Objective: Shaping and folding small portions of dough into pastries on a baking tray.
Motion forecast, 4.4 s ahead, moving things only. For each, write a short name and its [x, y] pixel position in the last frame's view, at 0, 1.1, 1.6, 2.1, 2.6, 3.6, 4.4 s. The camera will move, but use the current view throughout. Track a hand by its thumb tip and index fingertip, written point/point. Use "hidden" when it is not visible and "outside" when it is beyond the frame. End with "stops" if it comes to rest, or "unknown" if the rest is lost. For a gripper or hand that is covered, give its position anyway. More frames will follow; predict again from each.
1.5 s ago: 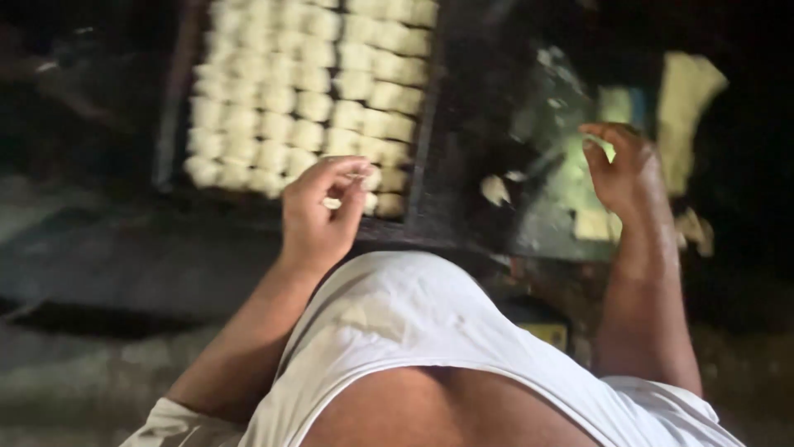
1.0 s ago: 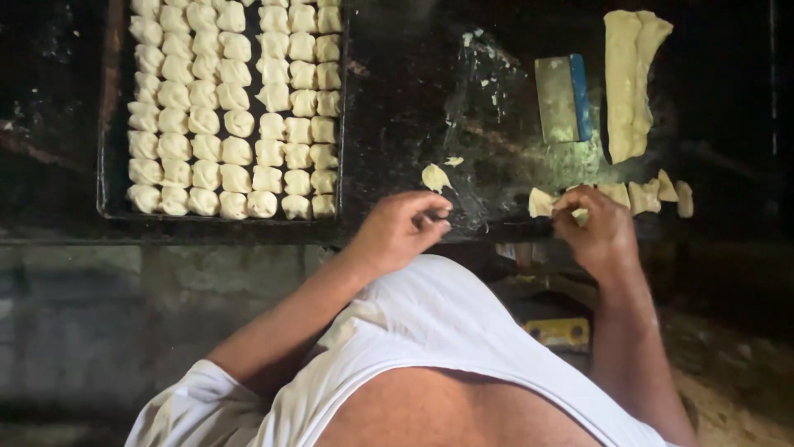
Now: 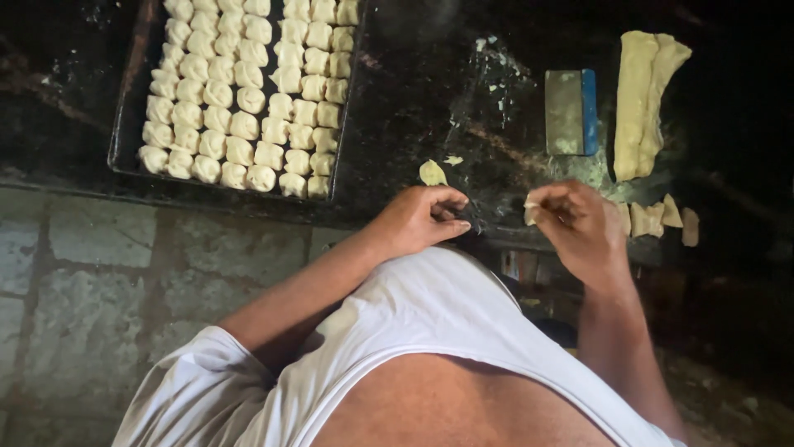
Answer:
cut dough piece: [532, 210] [462, 197] [412, 153] [454, 180] [452, 188] [444, 182] [430, 184]
left hand: [465, 228]/[463, 204] [450, 204]/[454, 194] [412, 167]/[409, 149] [450, 185]/[451, 178] [452, 180]/[453, 165] [432, 190]/[414, 193] [437, 186]/[441, 179]
right hand: [537, 212]/[540, 197] [490, 192]/[485, 181] [445, 218]/[438, 207] [457, 180]/[464, 170] [472, 203]/[468, 192] [475, 196]/[475, 154] [454, 215]/[451, 211]

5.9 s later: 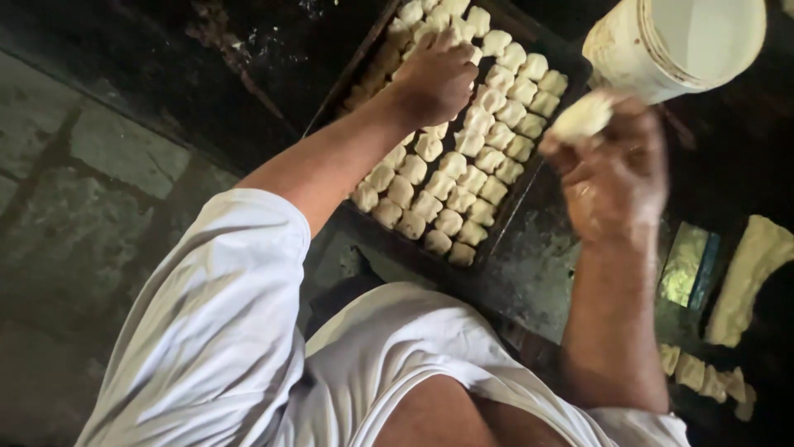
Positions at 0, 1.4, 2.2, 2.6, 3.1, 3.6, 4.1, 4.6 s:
cut dough piece: [654, 348] [654, 348] [549, 308] [553, 313] [566, 334] [574, 329] [578, 331] [534, 278]
small triangular dough piece: [736, 385] [736, 385] [692, 375] [672, 370] hidden hidden hidden hidden
left hand: [468, 94]/[472, 72] [544, 271]/[565, 257] [546, 307]/[550, 303] [541, 321]/[553, 302] [570, 342]/[570, 331] [581, 329]/[582, 322] [564, 340]/[580, 322] [537, 300]/[544, 276]
right hand: [596, 130]/[617, 96] [653, 369]/[663, 353] [684, 410]/[697, 387] [667, 383]/[674, 367] [581, 326]/[593, 328] [587, 340]/[599, 339] [583, 331]/[602, 330] [572, 300]/[585, 289]

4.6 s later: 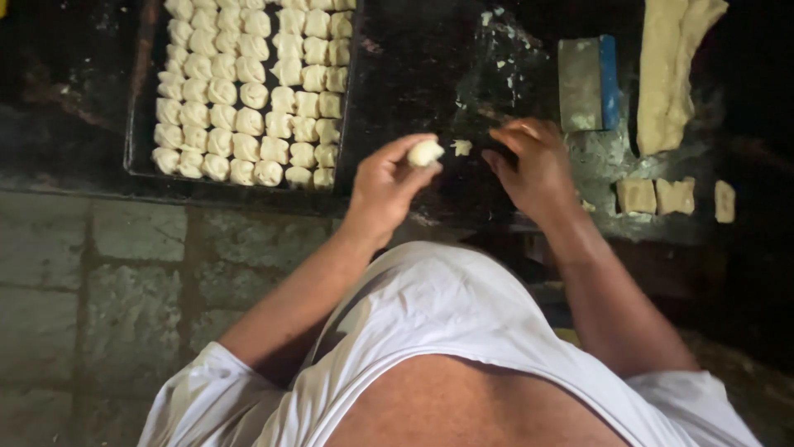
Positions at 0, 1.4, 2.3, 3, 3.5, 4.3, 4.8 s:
cut dough piece: [424, 153] [460, 179] [411, 74] hidden hidden hidden hidden
cut dough piece: [635, 196] [635, 196] [635, 196] [635, 196] [635, 196] [528, 198] [491, 167]
narrow dough end piece: [725, 201] [725, 201] [725, 201] [725, 201] [725, 201] [725, 201] [614, 166]
left hand: [438, 171]/[438, 145] [437, 159]/[428, 120] [328, 79]/[310, 47] [323, 88]/[327, 55] [433, 166]/[441, 136] [526, 206]/[533, 195] [488, 182]/[497, 159]
right hand: [486, 154]/[490, 136] [467, 166]/[463, 158] [396, 86]/[385, 54] [429, 106]/[410, 103] [683, 202]/[673, 185] [580, 213]/[586, 191] [616, 188]/[624, 174]

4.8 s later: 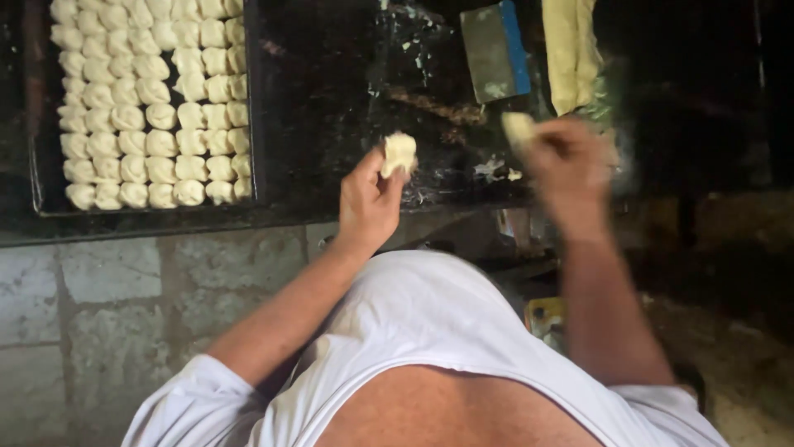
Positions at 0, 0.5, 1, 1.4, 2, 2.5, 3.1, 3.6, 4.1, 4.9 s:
cut dough piece: [398, 154] [405, 155] [409, 155] [433, 161] [397, 166] [385, 175] [393, 164] [256, 105] [154, 116] [154, 116]
cut dough piece: [594, 151] [594, 151] [594, 151] [594, 151] [594, 151] [594, 151] [594, 151] [594, 151] [594, 151] [614, 163]
narrow dough end piece: [519, 129] [415, 205] hidden hidden hidden hidden hidden hidden hidden hidden
left hand: [402, 168]/[407, 144] [410, 159]/[418, 148] [417, 154]/[433, 154] [422, 166]/[422, 162] [405, 176]/[414, 160] [399, 178]/[387, 158] [272, 165]/[259, 134] [256, 141]/[241, 106] [251, 135]/[238, 100] [335, 196]/[337, 169]
right hand: [529, 150]/[532, 135] [434, 219]/[423, 209] [425, 159]/[424, 142] [450, 148]/[445, 147] [424, 181]/[415, 172] [400, 171]/[376, 148] [403, 155]/[406, 133] [301, 107]/[273, 76] [306, 81]/[260, 81] [639, 153]/[634, 143]

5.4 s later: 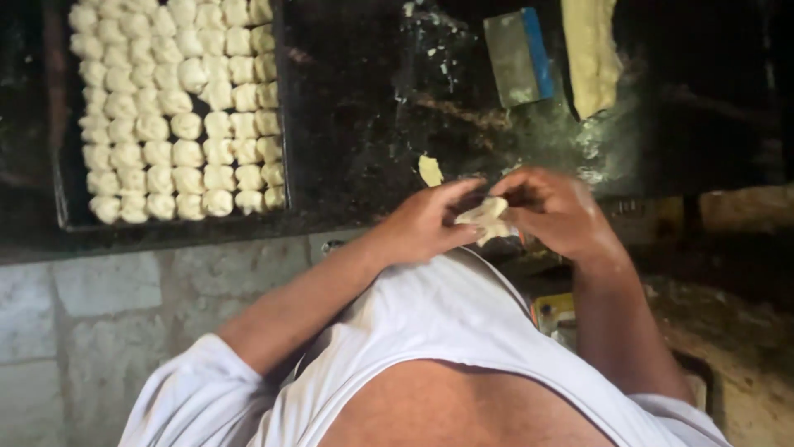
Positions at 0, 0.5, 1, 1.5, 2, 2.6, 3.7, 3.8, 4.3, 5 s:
cut dough piece: [486, 220] [426, 201] [411, 200] [373, 186] [349, 186] [367, 178] hidden hidden hidden hidden
left hand: [474, 227]/[479, 183] [431, 184]/[445, 188] [429, 196]/[419, 190] [411, 180]/[420, 167] [359, 178]/[325, 125] [273, 167]/[265, 148] [258, 218]/[232, 185] [218, 253]/[196, 230] [186, 323]/[166, 314] [164, 322]/[143, 315]
right hand: [511, 205]/[507, 183] [444, 215]/[440, 198] [460, 179]/[455, 166] [430, 204]/[421, 190] [402, 161]/[394, 137] [413, 149]/[411, 137] outside outside outside [244, 123]/[220, 54]

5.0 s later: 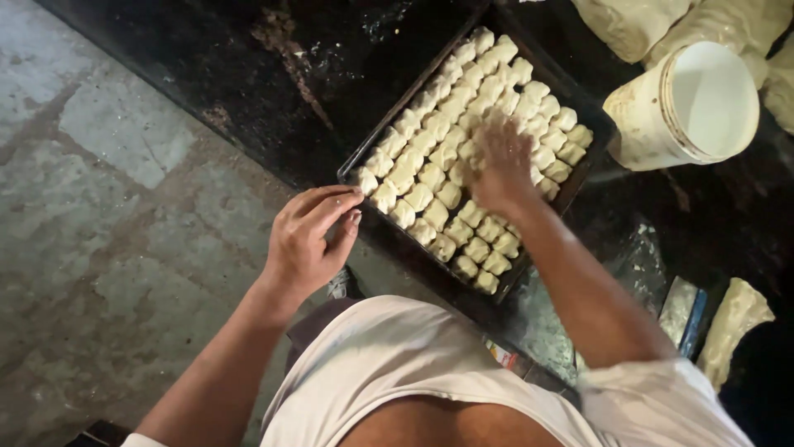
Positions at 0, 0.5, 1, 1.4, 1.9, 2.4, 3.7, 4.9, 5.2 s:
left hand: [355, 214]/[360, 198] [346, 226]/[349, 209] [357, 218]/[358, 203] [351, 215]/[351, 201] [334, 240]/[336, 225] [347, 237]/[348, 222] [355, 230]/[354, 220] [358, 235]/[357, 227] [367, 239]/[366, 229]
right hand: [487, 146]/[525, 104] [463, 72]/[483, 31] [434, 118]/[462, 71] [499, 83]/[527, 60] [706, 1]/[693, 12] unknown

